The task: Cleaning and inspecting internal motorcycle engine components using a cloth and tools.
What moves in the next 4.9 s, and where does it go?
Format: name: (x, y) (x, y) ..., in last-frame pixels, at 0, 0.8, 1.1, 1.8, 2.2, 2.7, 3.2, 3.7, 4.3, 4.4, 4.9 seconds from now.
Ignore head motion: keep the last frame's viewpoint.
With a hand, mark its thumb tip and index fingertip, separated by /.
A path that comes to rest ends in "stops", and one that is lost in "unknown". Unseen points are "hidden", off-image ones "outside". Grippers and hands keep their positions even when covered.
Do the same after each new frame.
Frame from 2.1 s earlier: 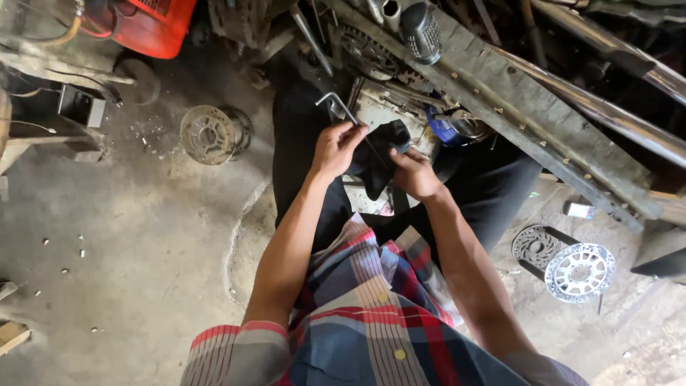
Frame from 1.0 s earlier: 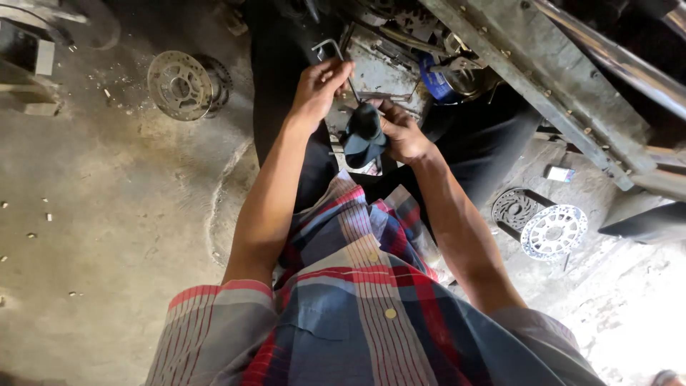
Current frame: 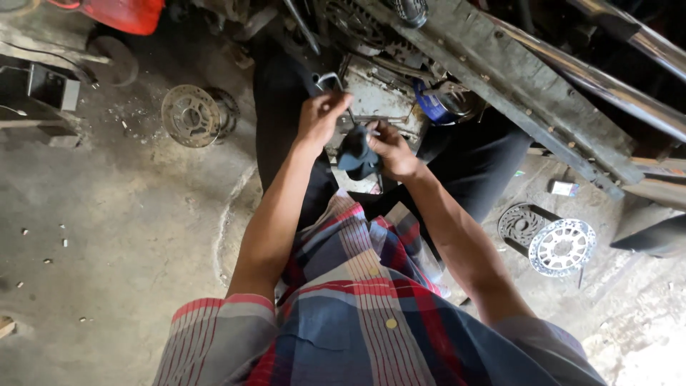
dark grey cloth: (357, 152) (370, 160) (364, 153) (366, 151) (381, 157) (369, 152) (359, 156) (373, 166) (365, 160) (359, 167) (370, 128)
silver L-shaped hex key: (345, 102) (335, 106) (353, 108) (350, 104) (343, 105) (353, 106) (342, 112) (338, 105) (348, 113) (349, 122) (391, 91)
left hand: (351, 100)/(348, 105) (330, 87)/(335, 83) (358, 108)/(359, 110) (354, 99)/(352, 105) (331, 87)/(336, 82) (357, 107)/(357, 111) (348, 99)/(340, 105) (333, 91)/(337, 95) (354, 107)/(349, 112) (355, 108)/(347, 113) (367, 146)/(353, 153)
right hand: (367, 137)/(365, 132) (379, 142)/(367, 135) (375, 138)/(370, 130) (378, 132)/(374, 128) (389, 137)/(377, 133) (380, 134)/(375, 131) (363, 151)/(369, 141) (382, 150)/(377, 146) (378, 143)/(367, 136) (366, 154)/(356, 153) (388, 119)/(375, 117)

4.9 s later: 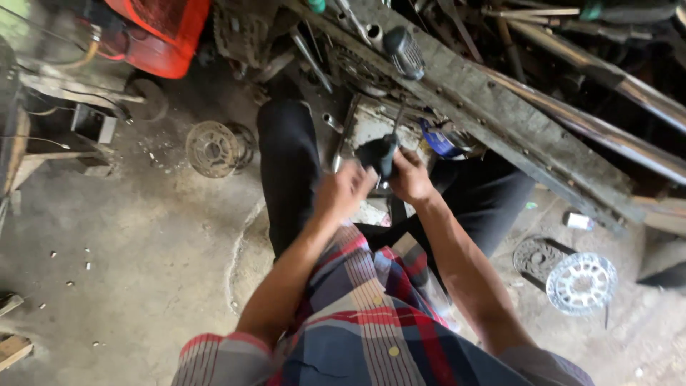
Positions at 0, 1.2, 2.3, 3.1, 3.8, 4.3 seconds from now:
dark grey cloth: (378, 157) (373, 165) (399, 168) (371, 187) (397, 167) (404, 159)
silver L-shaped hex key: (398, 122) (367, 190) (351, 164) (375, 151) (379, 167) (337, 130)
left hand: (373, 174)/(360, 180) (368, 194)/(356, 200) (318, 143)/(331, 148) (353, 132)/(357, 156) (391, 172)/(373, 172) (331, 134)/(340, 154)
right hand: (395, 148)/(383, 146) (392, 145)/(380, 144) (417, 154)/(403, 158) (381, 155)/(363, 162) (399, 147)/(399, 157) (425, 138)/(412, 132)

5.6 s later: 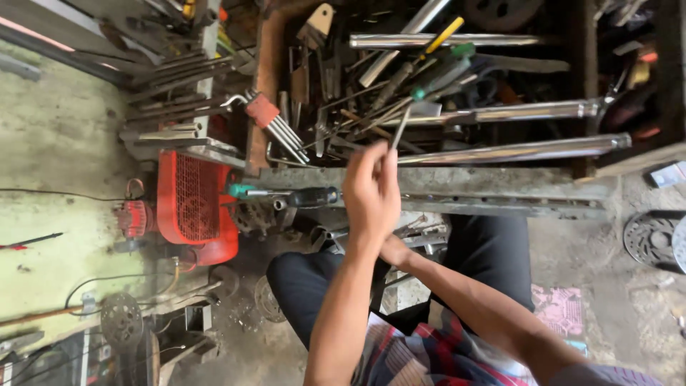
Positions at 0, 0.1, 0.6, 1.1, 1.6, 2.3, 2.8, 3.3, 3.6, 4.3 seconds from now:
dark grey cloth: hidden hidden (368, 257) (376, 254) (370, 235) (377, 282) (368, 261) (339, 225) (338, 211) (361, 177)
silver L-shaped hex key: (399, 131) (406, 89) hidden hidden hidden hidden hidden hidden hidden hidden
left hand: (392, 154)/(386, 148) (399, 114)/(395, 110) (404, 84)/(396, 78) (393, 185)/(390, 179) (361, 243)/(359, 227) (368, 286)/(366, 265) (344, 240)/(338, 234) (341, 240)/(345, 222) (347, 235)/(350, 218) (354, 226)/(358, 207)
right hand: (363, 238)/(356, 231) (364, 235)/(362, 227) (360, 232)/(371, 227) (382, 222)/(369, 219) (382, 230)/(377, 214) (392, 266)/(388, 255) (391, 242)/(394, 233) (327, 180)/(335, 164) (321, 210)/(329, 184) (328, 203)/(318, 173)

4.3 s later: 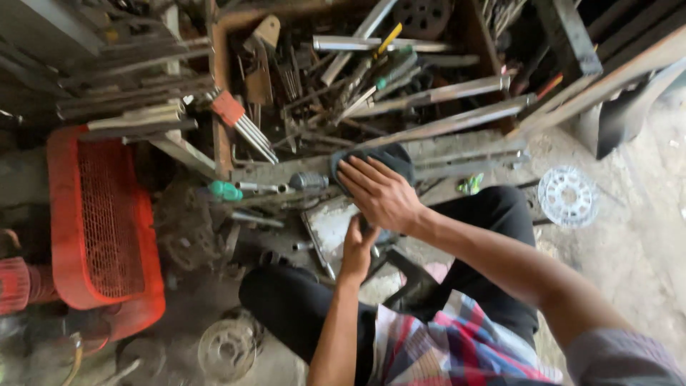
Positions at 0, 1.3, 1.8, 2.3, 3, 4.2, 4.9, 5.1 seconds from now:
dark grey cloth: (377, 172) (378, 168) (394, 174) (377, 168) (422, 179) (448, 191) (448, 197) (465, 201)
left hand: (376, 225)/(369, 208) (384, 223)/(382, 209) (376, 231)/(374, 215) (388, 233)/(394, 225) (402, 246)/(403, 239) (421, 224)/(426, 218) (425, 216)/(428, 213) (432, 225)/(436, 222)
right hand: (355, 203)/(340, 173) (345, 203)/(337, 178) (366, 188)/(360, 160) (340, 190)/(332, 166) (395, 179)/(396, 151) (445, 151)/(457, 129) (474, 163)/(488, 141) (498, 166)/(515, 147)

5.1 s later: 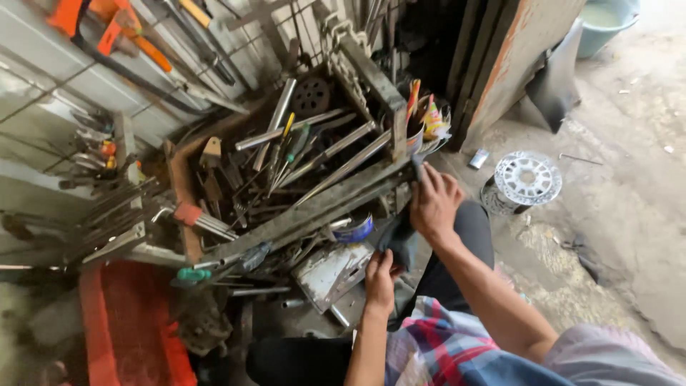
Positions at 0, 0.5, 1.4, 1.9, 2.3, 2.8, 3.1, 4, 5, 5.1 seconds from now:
dark grey cloth: (404, 220) (413, 217) (399, 196) (378, 239) (461, 195) (413, 178) (417, 179) (414, 241) (306, 237) (308, 233)
left hand: (388, 249)/(393, 244) (398, 247)/(405, 249) (387, 249)/(390, 244) (360, 273)/(365, 267) (414, 259)/(422, 262) (380, 270)/(386, 273) (334, 290)/(340, 291) (385, 252)/(383, 233) (319, 237)/(303, 232) (324, 238)/(307, 233)
right hand: (415, 183)/(422, 164) (428, 176)/(428, 167) (375, 209)/(368, 187) (361, 225)/(354, 203) (474, 181)/(481, 166) (392, 199)/(390, 181) (417, 201)/(415, 193) (425, 203)/(403, 212) (399, 253)/(391, 253) (400, 250)/(391, 251)

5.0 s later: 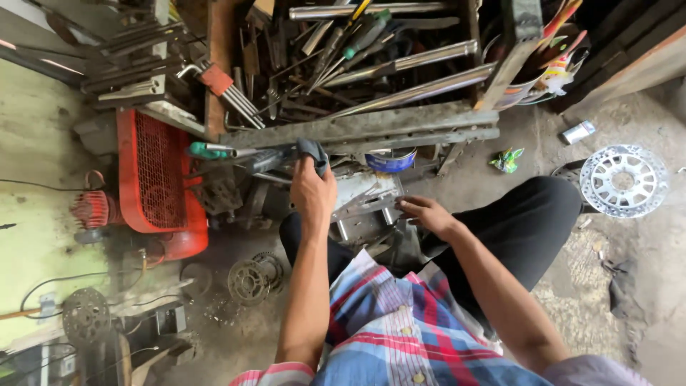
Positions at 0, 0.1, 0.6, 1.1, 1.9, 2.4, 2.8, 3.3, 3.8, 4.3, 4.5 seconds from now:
dark grey cloth: (313, 154) (317, 151) (334, 150) (425, 138) (385, 138) (434, 126) (459, 115) (504, 110) (510, 157) (389, 166) (382, 183)
left hand: (325, 160)/(311, 148) (330, 163)/(316, 150) (342, 163)/(333, 161) (428, 162)/(429, 155) (387, 152)/(381, 149) (436, 141)/(431, 145) (467, 134)/(462, 142) (509, 127)/(506, 135) (472, 131)/(488, 126) (370, 156)/(391, 151) (348, 172)/(372, 161)
right hand: (404, 205)/(397, 201) (405, 203)/(398, 200) (403, 196)/(395, 194) (409, 199)/(401, 198) (402, 206)/(403, 201) (398, 211)/(398, 206) (402, 215)/(394, 199) (403, 225)/(395, 211) (405, 220)/(403, 211) (390, 202)/(377, 200) (419, 196)/(393, 181)

